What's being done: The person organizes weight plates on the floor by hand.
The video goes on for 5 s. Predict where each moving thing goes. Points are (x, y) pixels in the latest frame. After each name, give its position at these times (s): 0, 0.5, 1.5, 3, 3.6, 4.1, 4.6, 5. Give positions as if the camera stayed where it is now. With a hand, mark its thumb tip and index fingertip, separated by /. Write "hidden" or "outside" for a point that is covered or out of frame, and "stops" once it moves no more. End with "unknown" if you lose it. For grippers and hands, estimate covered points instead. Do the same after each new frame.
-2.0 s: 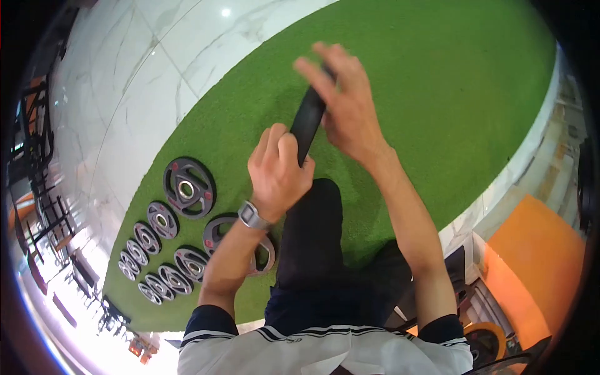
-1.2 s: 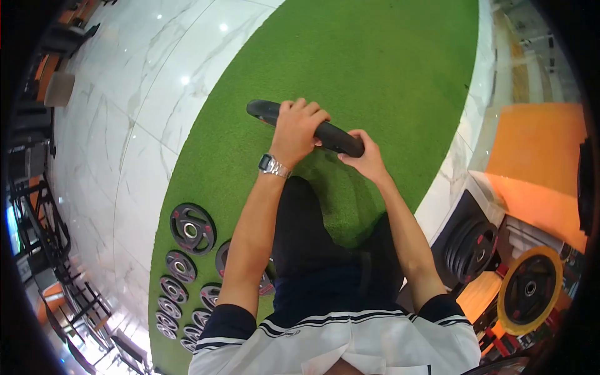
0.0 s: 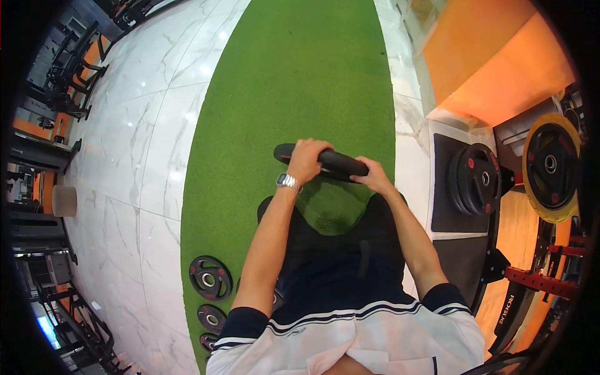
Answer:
black 10 kg weight plate: (322, 161) (353, 166) (360, 164) (378, 182) (400, 178) (411, 165) (418, 163) (431, 167)
left hand: (317, 163)/(330, 149) (344, 170)/(338, 154) (362, 169)/(350, 152) (357, 190)/(358, 178) (387, 181)/(384, 172) (404, 166)/(402, 155) (411, 165)/(414, 153) (427, 168)/(441, 155)
right hand: (351, 178)/(352, 160) (367, 174)/(370, 163) (373, 170)/(378, 159) (402, 186)/(400, 172) (419, 184)/(414, 171) (424, 173)/(427, 156) (427, 168)/(427, 156) (444, 171)/(447, 163)

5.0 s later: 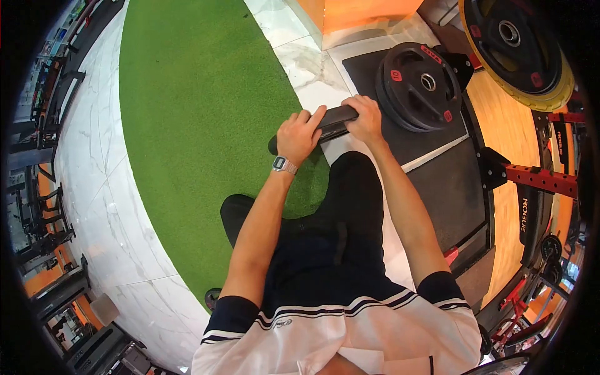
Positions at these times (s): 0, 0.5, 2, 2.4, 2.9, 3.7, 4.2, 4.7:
black 10 kg weight plate: (322, 126) (347, 123) (364, 128) (375, 132) (388, 131) (425, 136) (423, 128) (423, 121)
left hand: (318, 130)/(323, 107) (337, 123)/(336, 100) (361, 136)/(367, 116) (342, 135)/(340, 125) (377, 122)/(378, 118) (406, 127)/(409, 112) (412, 115)/(415, 95) (408, 110)/(412, 85)
right hand: (349, 116)/(345, 107) (365, 119)/(371, 106) (388, 131)/(391, 121) (402, 137)/(409, 127) (410, 149)/(418, 139) (437, 152)/(448, 144) (438, 142)/(454, 135) (440, 133)/(456, 122)

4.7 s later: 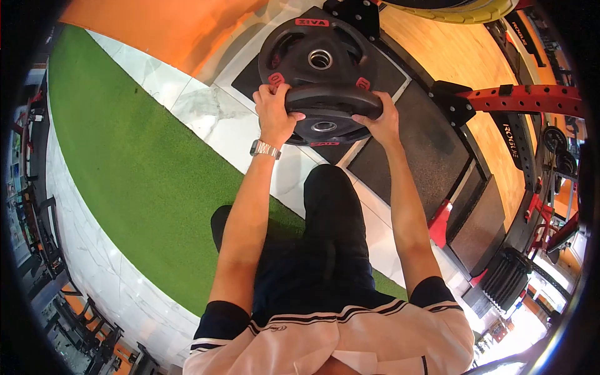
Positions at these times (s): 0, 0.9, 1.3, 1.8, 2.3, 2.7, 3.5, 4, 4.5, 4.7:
black 10 kg weight plate: (324, 120) (323, 122) (318, 126) (313, 122) (313, 106) (315, 107) (315, 107) (309, 78) (313, 68) (313, 68)
left hand: (301, 117)/(288, 88) (292, 138)/(285, 133) (277, 140)/(268, 135) (264, 122)/(252, 112) (266, 89)/(254, 80) (267, 85)/(252, 78) (275, 148)/(273, 140) (262, 87)/(253, 85) (275, 78)/(262, 66) (274, 77)/(262, 64)
right hand: (354, 118)/(370, 93) (332, 101)/(329, 85) (343, 98)/(350, 86) (355, 110)/(362, 100) (353, 86)/(370, 75) (351, 75)/(354, 58) (351, 74)/(354, 59) (360, 69)/(369, 59) (358, 74)/(375, 59) (360, 73)/(376, 57)

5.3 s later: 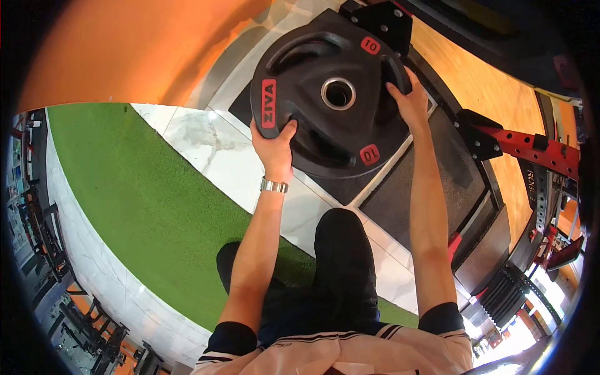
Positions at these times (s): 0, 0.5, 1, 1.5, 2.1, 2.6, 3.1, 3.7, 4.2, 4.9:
black 10 kg weight plate: (337, 94) (337, 93) (342, 94) (341, 87) (341, 94) (340, 93) (340, 93) (340, 93) (344, 95) (360, 97)
left hand: (296, 123)/(270, 110) (293, 123)/(258, 113) (301, 129)/(262, 119) (296, 111)/(258, 89) (300, 126)/(256, 108) (299, 123)/(256, 104) (297, 124)/(256, 106) (297, 122)/(256, 104) (363, 159)/(372, 121) (363, 178)/(379, 133)
right hand: (387, 85)/(405, 64) (387, 95)/(408, 86) (387, 88)/(407, 70) (388, 91)/(408, 76) (386, 93)/(404, 72) (391, 91)/(412, 79) (395, 102)/(415, 88) (396, 104)/(417, 90) (391, 117)/(413, 120) (396, 120)/(417, 122)

